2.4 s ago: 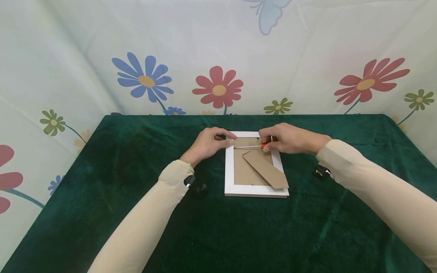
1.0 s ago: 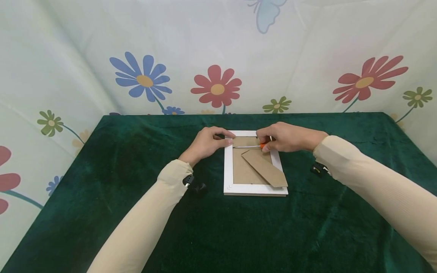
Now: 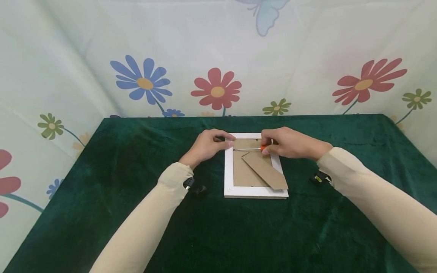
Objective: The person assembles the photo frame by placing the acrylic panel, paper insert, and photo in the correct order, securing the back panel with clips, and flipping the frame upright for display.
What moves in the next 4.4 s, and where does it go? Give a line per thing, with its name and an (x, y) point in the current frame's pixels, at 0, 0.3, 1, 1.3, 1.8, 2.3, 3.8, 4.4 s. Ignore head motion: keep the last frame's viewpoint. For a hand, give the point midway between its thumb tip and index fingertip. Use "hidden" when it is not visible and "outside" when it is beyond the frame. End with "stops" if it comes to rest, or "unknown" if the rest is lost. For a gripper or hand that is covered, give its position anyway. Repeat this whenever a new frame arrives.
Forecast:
orange-handled screwdriver: (262, 149) (262, 148) (267, 147) (269, 149) (272, 159) (282, 166) (283, 177) (282, 177)
right hand: (258, 151) (256, 150) (261, 150) (263, 152) (268, 161) (277, 167) (277, 177) (277, 177)

